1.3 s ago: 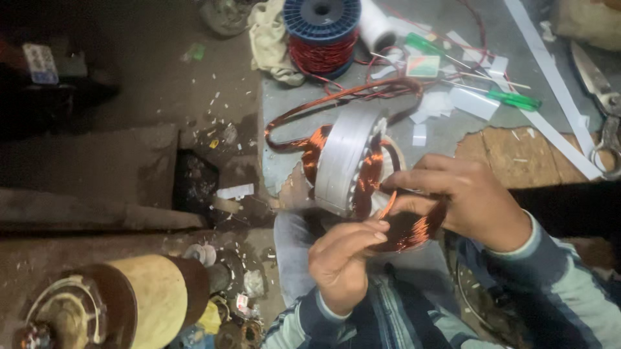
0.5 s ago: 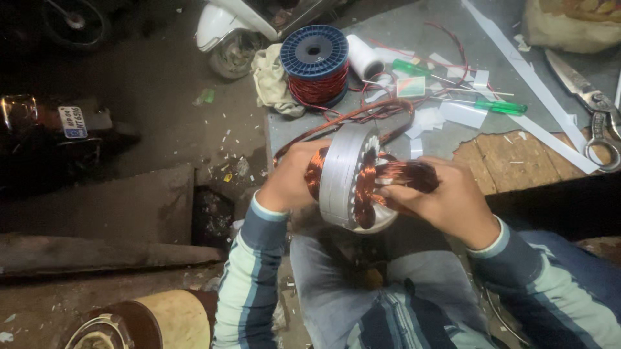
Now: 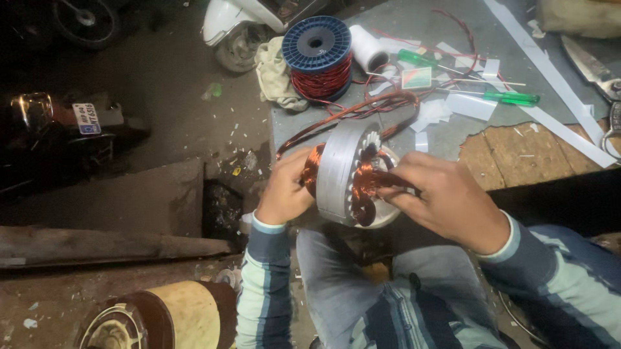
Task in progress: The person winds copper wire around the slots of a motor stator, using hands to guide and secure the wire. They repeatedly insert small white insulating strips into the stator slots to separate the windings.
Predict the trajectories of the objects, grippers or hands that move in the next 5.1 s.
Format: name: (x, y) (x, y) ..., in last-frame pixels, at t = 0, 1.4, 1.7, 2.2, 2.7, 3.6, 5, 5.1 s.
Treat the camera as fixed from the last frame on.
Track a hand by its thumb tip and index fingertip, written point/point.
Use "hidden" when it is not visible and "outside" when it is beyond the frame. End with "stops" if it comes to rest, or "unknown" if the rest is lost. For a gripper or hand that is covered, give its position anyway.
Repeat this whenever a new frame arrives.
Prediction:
loose copper wire coil: (390, 180) (386, 181) (385, 183) (380, 185) (379, 185) (407, 190) stops
small white insulating strip: hidden hidden hidden hidden hidden (442, 103) (393, 247) (392, 248)
left hand: (324, 175)/(328, 157) (323, 184)/(326, 162) (325, 189)/(328, 166) (324, 186)/(322, 156) (318, 190)/(320, 172) (370, 256)/(361, 232) (387, 258)/(388, 236) (389, 261)/(389, 236)
right hand: (389, 198)/(392, 181) (389, 198)/(387, 178) (387, 198)/(387, 182) (384, 198)/(387, 185) (382, 199)/(380, 184) (461, 106)/(461, 97) (408, 256)/(402, 235) (404, 254)/(398, 234)

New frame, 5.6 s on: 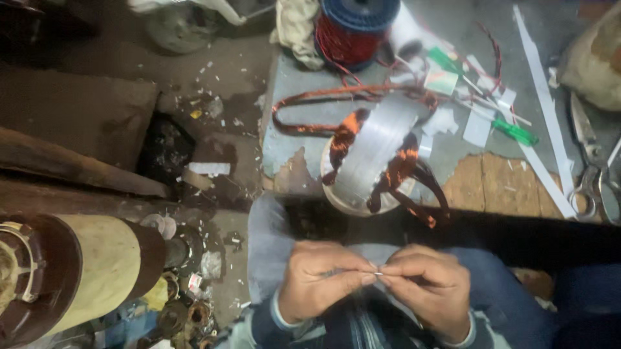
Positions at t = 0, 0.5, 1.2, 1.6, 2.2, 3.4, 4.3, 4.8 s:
motor stator with copper windings: (376, 150) (367, 144) (370, 142) (387, 140) (392, 139) (398, 164) (387, 150) (385, 147)
loose copper wire coil: (423, 196) (412, 169) (412, 165) (414, 186) (416, 219) stops
small white insulating strip: (377, 274) (424, 144) (421, 143) hidden hidden hidden hidden hidden
left hand: (364, 275)/(366, 269) (326, 153)/(345, 133) (332, 158)/(356, 120) (347, 151)/(364, 126) (364, 138)/(383, 120) (375, 153)/(391, 142) (367, 139)/(385, 115) (364, 132)/(373, 122)
right hand: (384, 277)/(389, 266) (406, 183)/(410, 174) (408, 191)/(400, 182) (404, 197)/(394, 187) (438, 166)/(424, 145) (434, 173)/(438, 155) (417, 164)/(428, 151) (422, 164)/(429, 149)

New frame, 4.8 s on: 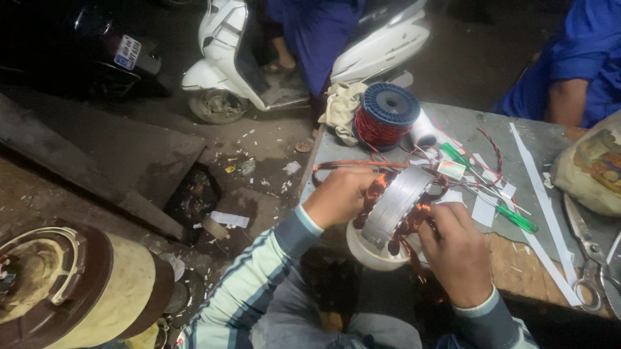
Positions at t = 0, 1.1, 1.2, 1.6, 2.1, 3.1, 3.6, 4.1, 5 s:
motor stator with copper windings: (396, 206) (389, 202) (390, 203) (392, 200) (390, 203) (395, 206) (409, 215) stops
small white insulating strip: hidden hidden hidden hidden hidden hidden (445, 225) (422, 264) (381, 330)
left hand: (380, 193)/(388, 185) (379, 190)/(394, 167) (371, 199)/(391, 169) (364, 196)/(382, 180) (361, 190)/(371, 176) (364, 206)/(373, 178) (324, 250)/(324, 244) (391, 318)/(396, 300) (367, 336)/(371, 326)
right hand: (425, 221)/(430, 210) (416, 219)/(422, 208) (419, 217)/(426, 209) (416, 221)/(425, 215) (415, 217)/(422, 210) (416, 225)/(418, 219) (438, 253)/(447, 230) (407, 311)/(410, 300) (400, 332)/(401, 326)

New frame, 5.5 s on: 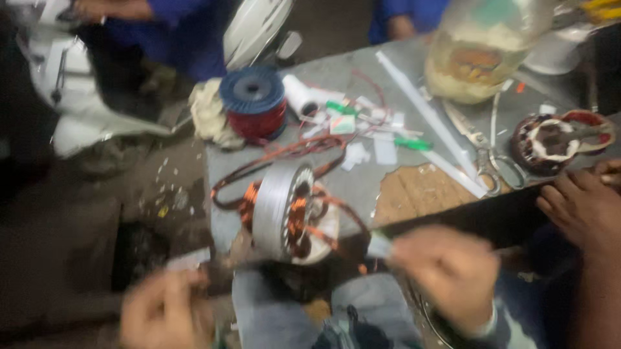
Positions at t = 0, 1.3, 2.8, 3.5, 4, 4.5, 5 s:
motor stator with copper windings: (279, 209) (275, 184) (244, 200) (269, 193) (269, 194) (270, 194) (267, 198)
loose copper wire coil: (342, 231) (342, 231) (321, 237) (301, 264) (297, 268) (297, 268) (335, 261)
left hand: (198, 251)/(193, 243) (266, 181)/(266, 159) (284, 213)/(242, 223) (255, 187)/(263, 187) (252, 194)/(254, 187) (246, 203)/(265, 193) (325, 326)/(328, 279)
right hand: (395, 253)/(399, 244) (315, 177)/(323, 170) (341, 227)/(336, 224) (296, 241)/(297, 214) (290, 243)/(294, 229) (287, 235)/(291, 222) (365, 267)/(354, 260)

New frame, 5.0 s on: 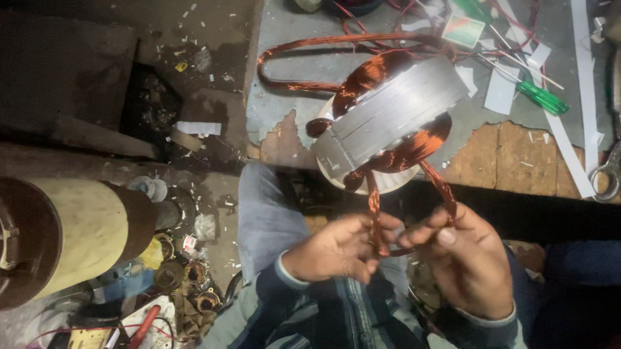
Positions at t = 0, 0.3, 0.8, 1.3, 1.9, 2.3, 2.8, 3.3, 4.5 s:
loose copper wire coil: (409, 213) (414, 210) (426, 208) (428, 192) (419, 189) (425, 194) (423, 195) (422, 192) (430, 148)
left hand: (368, 275)/(387, 227) (395, 249)/(391, 232) (396, 254)/(409, 227) (408, 229)/(401, 215) (403, 226)/(396, 215) (404, 232)/(396, 219) (401, 228)/(394, 219) (403, 228)/(396, 217) (481, 238)/(536, 212)
right hand: (444, 234)/(431, 220) (472, 217)/(449, 216) (481, 219)/(458, 217) (446, 231)/(442, 222) (473, 223)/(472, 221) (438, 235)/(451, 224) (445, 230)/(451, 225) (441, 236)/(451, 209) (390, 242)/(405, 206)

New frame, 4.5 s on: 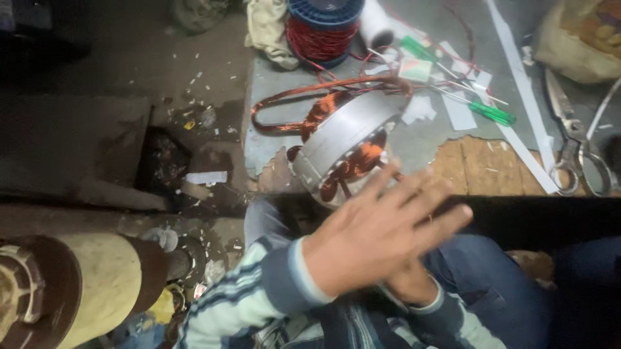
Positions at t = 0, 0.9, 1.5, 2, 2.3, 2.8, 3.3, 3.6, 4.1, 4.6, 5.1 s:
motor stator with copper windings: (346, 139) (346, 139) (358, 159) (356, 150) (360, 152) (357, 152) (360, 153) (359, 155) (358, 154) (358, 156) (356, 159)
loose copper wire coil: (396, 179) (395, 202) (408, 169) (401, 146) (405, 140) (400, 147) hidden hidden hidden hidden hidden
left hand: (429, 241)/(461, 215) (325, 206)/(324, 191) (355, 186)/(316, 98) (341, 157)/(347, 147) (337, 152)/(338, 141) (338, 153)/(342, 146) (332, 155)/(349, 138) (333, 154)/(349, 140) (327, 155)/(339, 136) (314, 168)/(307, 158) (313, 174)/(305, 169)
right hand: (376, 266)/(385, 232) (362, 206)/(365, 179) (390, 196)/(388, 170) (385, 180)/(381, 169) (383, 181)/(380, 168) (381, 184)/(381, 167) (394, 160)/(393, 144) (394, 164)/(396, 148) (381, 186)/(391, 170) (382, 185)/(383, 172) (380, 190)/(385, 176)

